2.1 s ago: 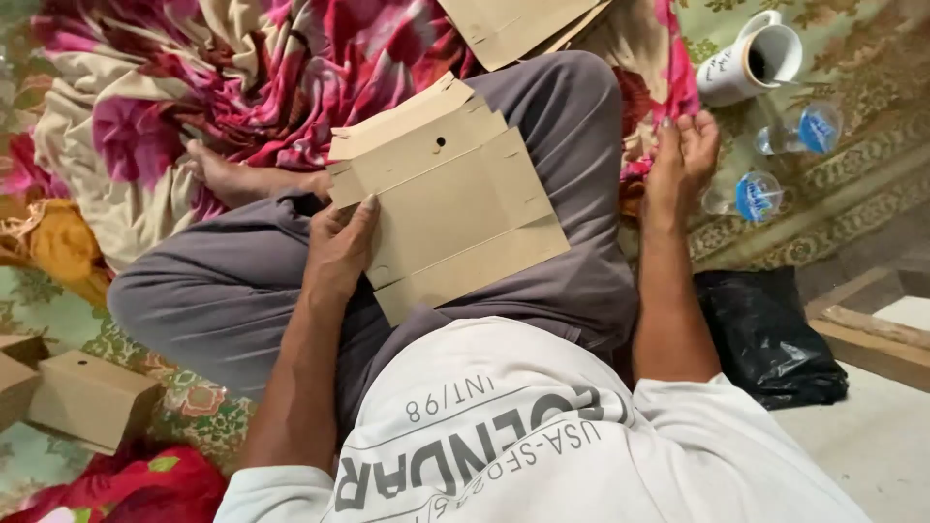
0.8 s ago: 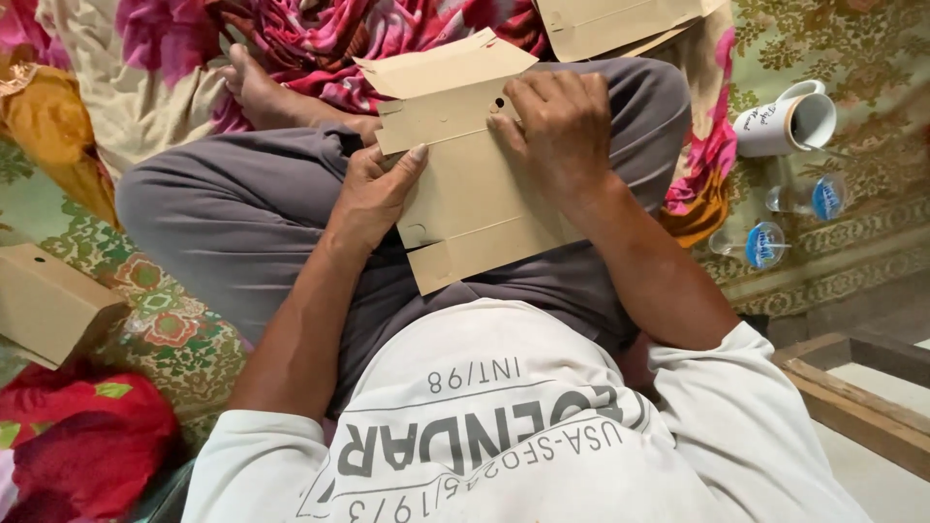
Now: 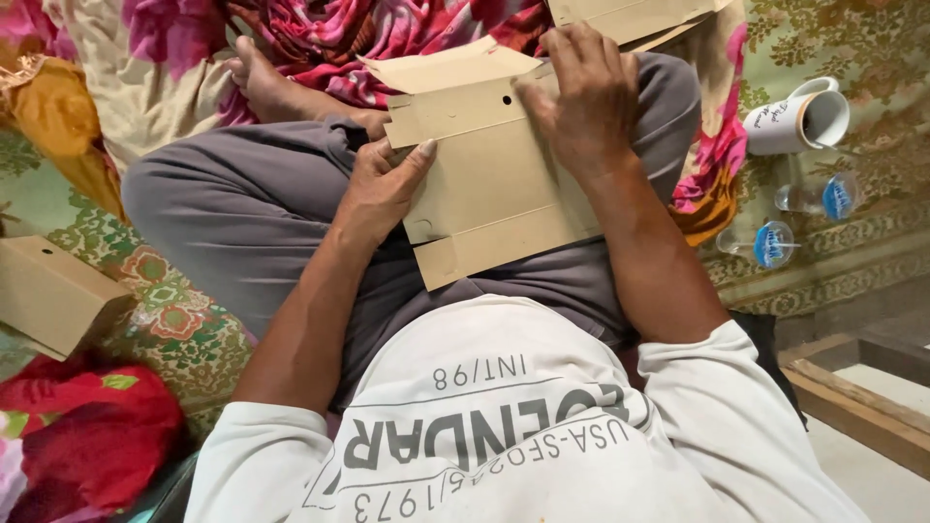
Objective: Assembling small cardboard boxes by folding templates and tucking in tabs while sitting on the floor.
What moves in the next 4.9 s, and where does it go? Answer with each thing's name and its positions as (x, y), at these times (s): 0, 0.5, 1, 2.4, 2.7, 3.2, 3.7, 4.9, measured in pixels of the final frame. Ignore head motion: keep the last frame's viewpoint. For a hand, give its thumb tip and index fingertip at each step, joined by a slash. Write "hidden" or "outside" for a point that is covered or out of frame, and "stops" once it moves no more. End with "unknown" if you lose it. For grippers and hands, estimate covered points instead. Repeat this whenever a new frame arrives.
brown cardboard box template: (491, 160) (460, 120) (466, 75) (546, 123) (532, 118) (531, 104) (525, 124) (585, 108)
left hand: (431, 145)/(446, 140) (384, 112)/(393, 104) (376, 105)/(378, 90) (485, 177)/(483, 184) (463, 170)/(465, 182) (458, 175)/(467, 169) (492, 217)/(488, 207) (422, 152)/(434, 137)
right hand: (522, 83)/(545, 40) (608, 48)/(619, 18) (541, 108)/(585, 87) (630, 151)/(700, 98) (579, 188)/(641, 134) (543, 202)/(539, 195) (531, 225)/(529, 226) (597, 217)/(594, 216)

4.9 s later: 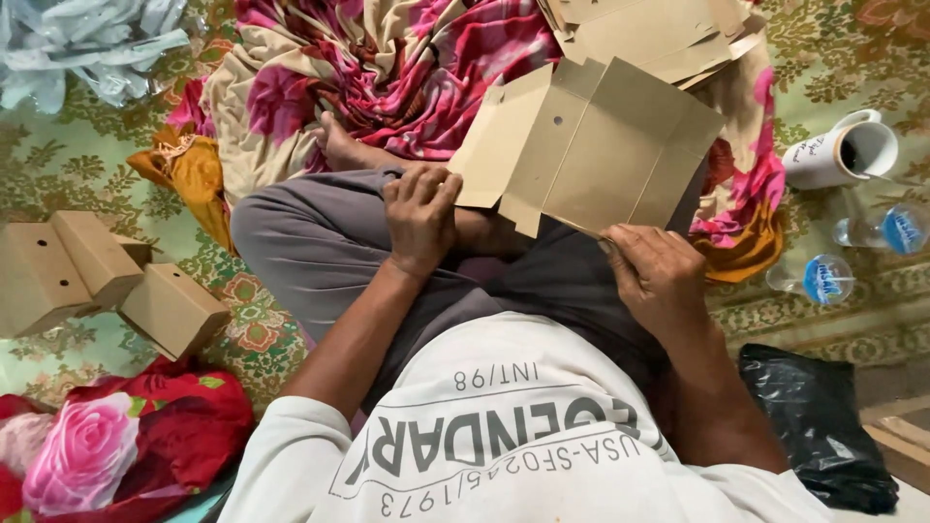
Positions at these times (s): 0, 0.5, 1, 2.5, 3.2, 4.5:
brown cardboard box template: (589, 145) (467, 199) (463, 190) (458, 183) (455, 182) (446, 167)
left hand: (451, 188)/(462, 176) (370, 284)/(382, 263) (488, 251)/(493, 246) (477, 228)/(488, 228) (480, 232)/(487, 231) (491, 197)/(496, 195)
right hand: (607, 241)/(604, 239) (529, 252)/(525, 254) (519, 250)/(526, 250) (530, 213)/(526, 190) (535, 219)/(526, 194) (515, 193)/(523, 187)

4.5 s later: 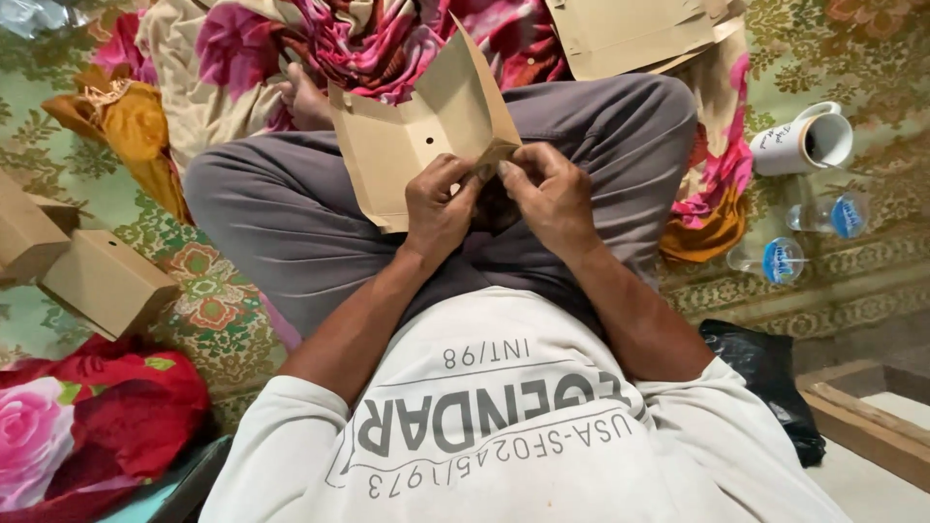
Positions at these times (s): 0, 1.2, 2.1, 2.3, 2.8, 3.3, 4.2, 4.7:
brown cardboard box template: (436, 134) (431, 133) (422, 124) stops
left hand: (482, 168)/(489, 167) (483, 166)/(492, 162) (474, 155)/(483, 152) (475, 154)/(482, 149) (473, 148)/(470, 131) (481, 151)/(480, 143) (483, 162)/(485, 155) (482, 166)/(486, 157)
right hand: (507, 165)/(515, 159) (496, 160)/(521, 133) (507, 165)/(507, 161) (505, 166)/(505, 158) (502, 170)/(498, 169) (508, 165)/(503, 164) (506, 169)/(513, 165) (502, 173)/(507, 157)

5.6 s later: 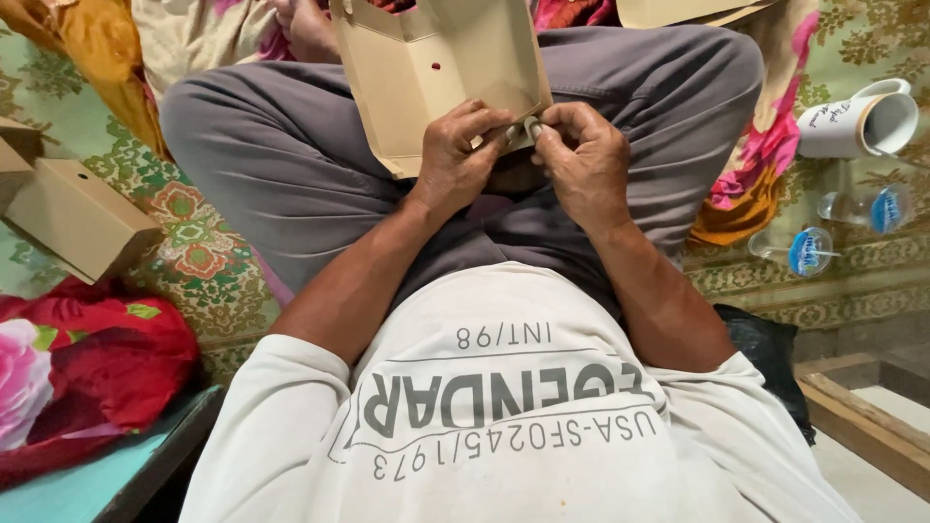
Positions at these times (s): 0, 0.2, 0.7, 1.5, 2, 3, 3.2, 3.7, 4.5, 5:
left hand: (512, 131)/(516, 127) (511, 132)/(515, 128) (511, 131)/(517, 126) (508, 129)/(518, 134) (522, 133)/(525, 128) (516, 136)/(525, 138) (516, 132)/(522, 134) (509, 133)/(520, 138) (513, 135)/(511, 153) (509, 132)/(510, 150)

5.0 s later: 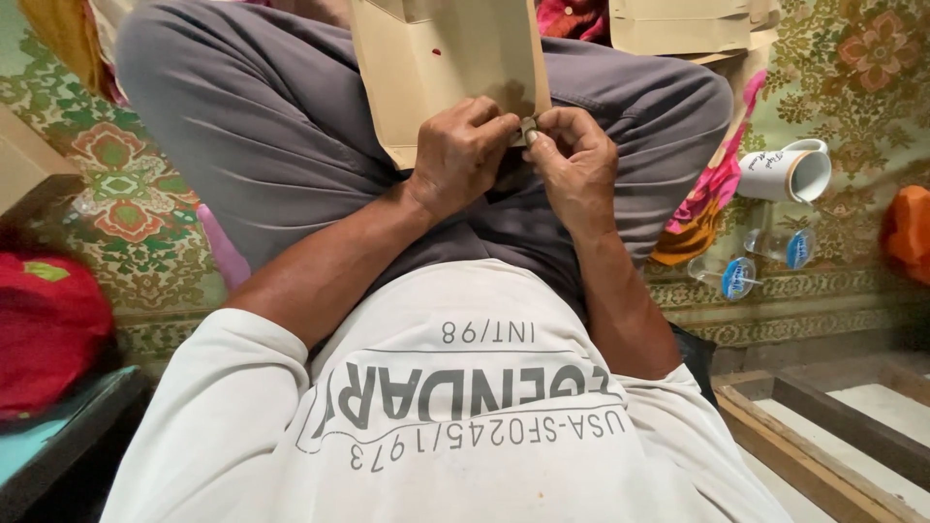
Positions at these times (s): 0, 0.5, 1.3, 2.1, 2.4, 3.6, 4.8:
left hand: (510, 123)/(508, 141) (515, 130)/(519, 124) (514, 119)/(527, 121) (509, 137)/(509, 147) (507, 150)/(506, 162) (506, 143)/(514, 149) (489, 131)/(493, 129)
right hand: (535, 134)/(539, 124) (535, 132)/(534, 132) (545, 133)/(538, 129) (544, 133)/(544, 137) (551, 131)/(531, 126) (527, 143)/(537, 163) (545, 121)/(575, 86)

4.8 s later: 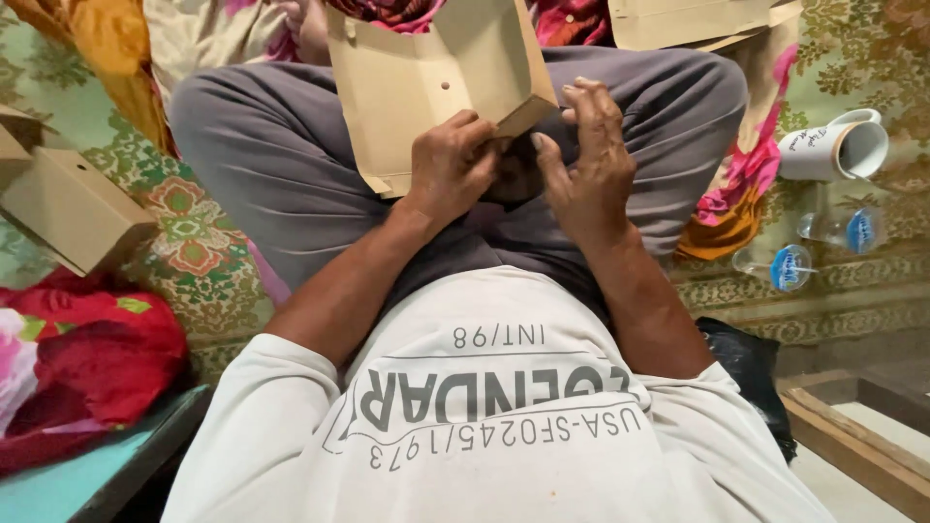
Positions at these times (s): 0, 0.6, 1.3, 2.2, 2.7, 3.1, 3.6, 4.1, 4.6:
brown cardboard box template: (448, 84) (468, 74) (471, 87) (469, 83) (470, 80) (471, 81) (474, 72) (472, 75) (472, 84)
left hand: (494, 146)/(499, 143) (516, 75)/(518, 91) (510, 111)/(519, 120) (501, 139)/(507, 105) (495, 147)/(499, 159) (488, 152)/(490, 165) (476, 143)/(488, 147) (507, 162)/(500, 139) (409, 149)/(390, 149)
right hand: (543, 130)/(565, 93) (508, 151)/(520, 129) (508, 154)/(523, 137) (529, 139)/(547, 141) (531, 134)/(560, 142) (535, 135)/(562, 139) (537, 131)/(560, 129) (536, 133)/(552, 160) (537, 133)/(536, 142)

